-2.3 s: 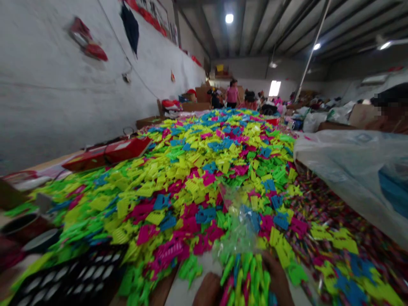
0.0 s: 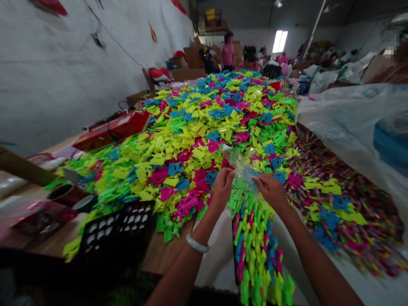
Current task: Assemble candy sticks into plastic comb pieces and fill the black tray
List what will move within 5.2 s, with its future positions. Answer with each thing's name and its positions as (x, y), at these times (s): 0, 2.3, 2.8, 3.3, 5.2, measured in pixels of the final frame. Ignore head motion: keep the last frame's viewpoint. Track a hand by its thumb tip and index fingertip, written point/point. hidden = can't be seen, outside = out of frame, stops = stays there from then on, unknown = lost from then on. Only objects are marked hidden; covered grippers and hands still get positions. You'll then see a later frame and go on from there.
black tray filled with colorful candy combs: (256, 248) hidden hidden (255, 290) (267, 292)
clear plastic bag: (243, 174) hidden hidden (246, 242) (259, 254)

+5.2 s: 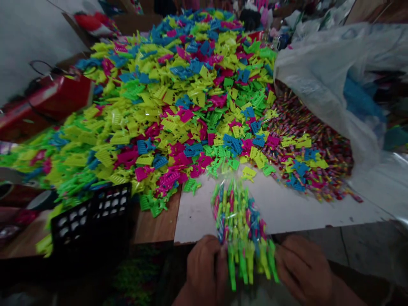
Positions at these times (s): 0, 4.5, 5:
right hand: (279, 257)/(275, 264) (235, 198)/(229, 190) (285, 164)/(295, 153)

